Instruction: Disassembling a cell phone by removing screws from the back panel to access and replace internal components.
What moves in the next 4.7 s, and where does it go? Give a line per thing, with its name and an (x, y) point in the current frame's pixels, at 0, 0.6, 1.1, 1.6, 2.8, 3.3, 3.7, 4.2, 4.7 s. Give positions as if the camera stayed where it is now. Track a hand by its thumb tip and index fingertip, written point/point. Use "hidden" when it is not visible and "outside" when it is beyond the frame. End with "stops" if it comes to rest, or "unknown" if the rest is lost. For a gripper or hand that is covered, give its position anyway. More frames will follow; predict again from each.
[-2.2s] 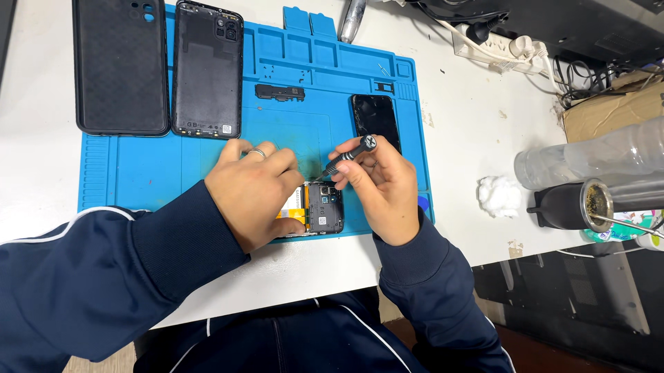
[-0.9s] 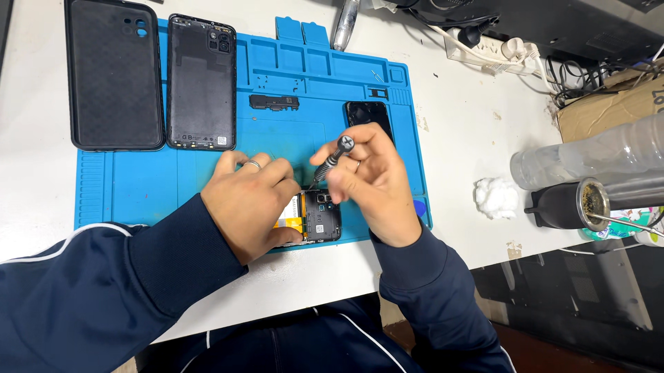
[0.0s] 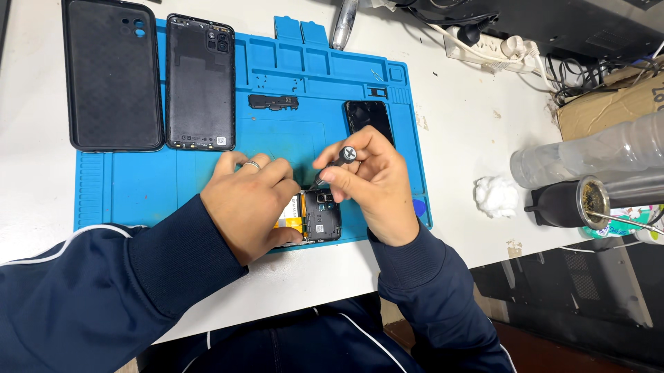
gray precision screwdriver: (331, 170) (331, 171) (330, 169) (329, 165) (338, 161) (336, 160) (336, 161) (341, 195) (350, 205)
right hand: (321, 172)/(338, 157) (324, 168)/(323, 164) (331, 165)/(327, 160) (329, 163)/(327, 153) (341, 154)/(339, 150) (334, 156)/(334, 148) (336, 156)/(336, 150) (333, 198)/(342, 189) (346, 211)/(354, 204)

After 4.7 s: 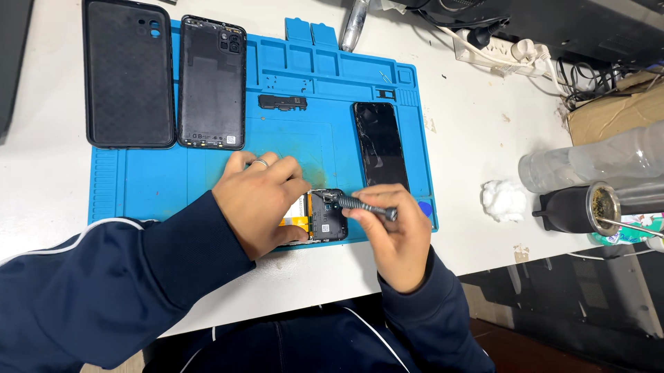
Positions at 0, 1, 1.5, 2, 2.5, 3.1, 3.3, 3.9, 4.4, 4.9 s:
gray precision screwdriver: (358, 205) (364, 190) (362, 172) (351, 194) (346, 198) (361, 187) (361, 186) (360, 190) (350, 210) (359, 200)
left hand: (302, 240)/(301, 195) (297, 226)/(302, 193) stops
right hand: (354, 210)/(362, 204) (361, 197)/(370, 185) (369, 170)/(366, 161) (365, 190)/(356, 186) (360, 197)/(350, 193) (379, 180)/(364, 180) (380, 178)/(363, 180) (378, 184)/(363, 182) (358, 214)/(353, 206) (378, 202)/(365, 198)

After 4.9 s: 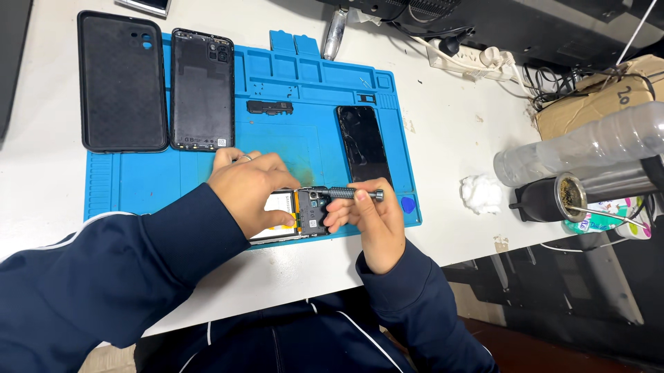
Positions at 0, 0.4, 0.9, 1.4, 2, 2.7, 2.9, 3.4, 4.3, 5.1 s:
gray precision screwdriver: (343, 194) (344, 193) (337, 207) (367, 176) (338, 194) (338, 197) (335, 214) (339, 207) (319, 236) (365, 211)
left hand: (288, 221)/(289, 191) (288, 221)/(291, 190) (286, 223)/(289, 192) (287, 223)/(290, 191) (288, 222)/(291, 191) (289, 221)/(293, 191) (288, 221)/(292, 191) (286, 220)/(290, 192) (286, 219)/(290, 191) (294, 177)/(296, 177)
right hand: (361, 194)/(349, 192) (363, 192)/(349, 190) (345, 212)/(350, 204) (395, 162)/(354, 165) (324, 188)/(319, 183) (326, 197)/(320, 191) (319, 210)/(317, 204) (325, 208)/(323, 202) (302, 218)/(302, 217) (350, 200)/(354, 194)

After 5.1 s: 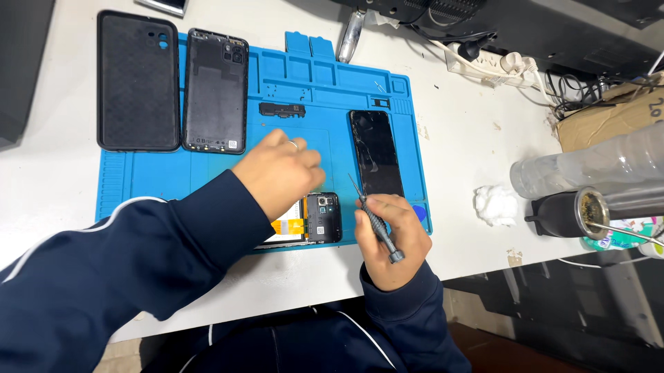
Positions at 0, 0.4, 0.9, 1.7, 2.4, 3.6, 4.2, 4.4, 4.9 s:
gray precision screwdriver: (377, 222) (407, 224) (417, 224) (398, 207) (407, 219) (414, 162) (407, 167) stops
blue plastic pry pick: (419, 212) (419, 212) (419, 212) (419, 212) (419, 212) (419, 212) (417, 211) (417, 211) (366, 234)
left hand: (305, 181)/(307, 182) (311, 145)/(313, 155) (298, 83)/(298, 89) (277, 259)/(296, 193) (305, 248)/(309, 192) (297, 247)/(304, 191) (298, 246)/(303, 191) (299, 248)/(306, 191) (300, 253)/(308, 193)
right hand: (362, 210)/(366, 204) (386, 211)/(393, 208) (393, 214)/(404, 207) (395, 206)/(381, 201) (399, 216)/(395, 210) (414, 174)/(422, 162) (416, 217)/(421, 206) (424, 210)/(423, 206) (379, 238)/(376, 227)

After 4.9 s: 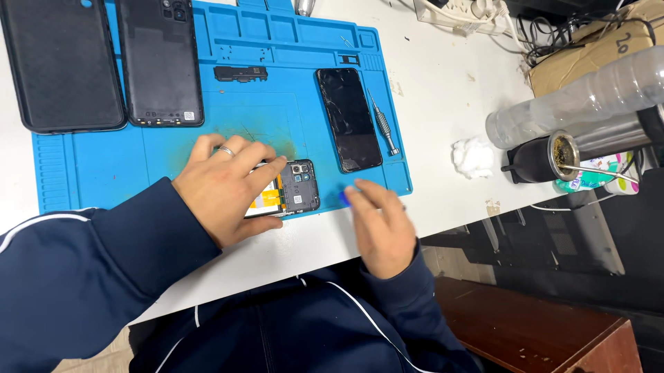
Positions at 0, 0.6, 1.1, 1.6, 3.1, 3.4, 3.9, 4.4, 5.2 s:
blue plastic pry pick: (345, 197) (310, 219) (307, 219) (306, 218) (310, 222) (311, 226) (313, 225) (314, 222) (321, 222)
left hand: (281, 224)/(282, 162) (279, 221)/(283, 162) (278, 218)/(281, 164) (279, 218)/(280, 167) (273, 222)/(285, 165) (274, 232)/(287, 177) stops
right hand: (360, 200)/(355, 188) (319, 222)/(317, 224) (312, 221)/(316, 230) (313, 219)/(322, 232) (315, 219)/(316, 237) (313, 228)/(317, 243) (307, 233)/(319, 247) (319, 216)/(324, 239) (329, 221)/(332, 235)

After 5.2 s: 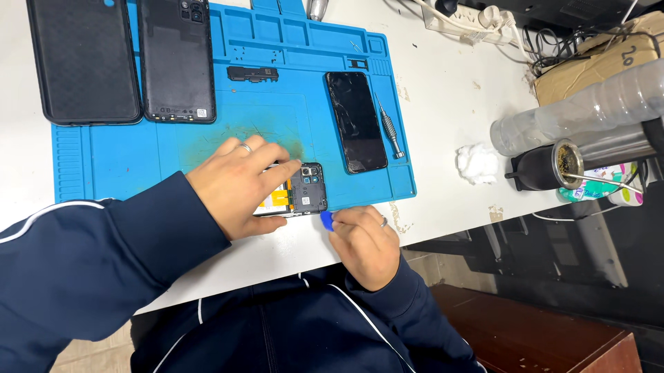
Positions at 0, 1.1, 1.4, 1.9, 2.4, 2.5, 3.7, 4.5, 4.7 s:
blue plastic pry pick: (327, 220) (353, 207) (354, 205) (332, 213) (323, 216) (322, 216) (297, 218) (316, 223) (317, 222)
black plastic motherboard cover: (308, 189) (308, 189) (308, 189) (308, 189) (308, 189) (308, 189) (303, 186) (271, 110) (261, 87)
left hand: (279, 221)/(293, 170) (300, 215)/(318, 196) (301, 214)/(318, 197) (309, 213)/(318, 192) (306, 214)/(319, 193) (305, 215)/(320, 193) (285, 218)/(295, 170) (258, 112)/(279, 85) (244, 87)/(249, 72)
right hand: (335, 219)/(337, 232) (351, 205)/(361, 213) (352, 205)/(363, 212) (335, 213)/(340, 221) (326, 218)/(328, 229) (324, 219)/(327, 229) (301, 221)/(306, 230) (322, 226)/(324, 228) (324, 225)/(326, 228)

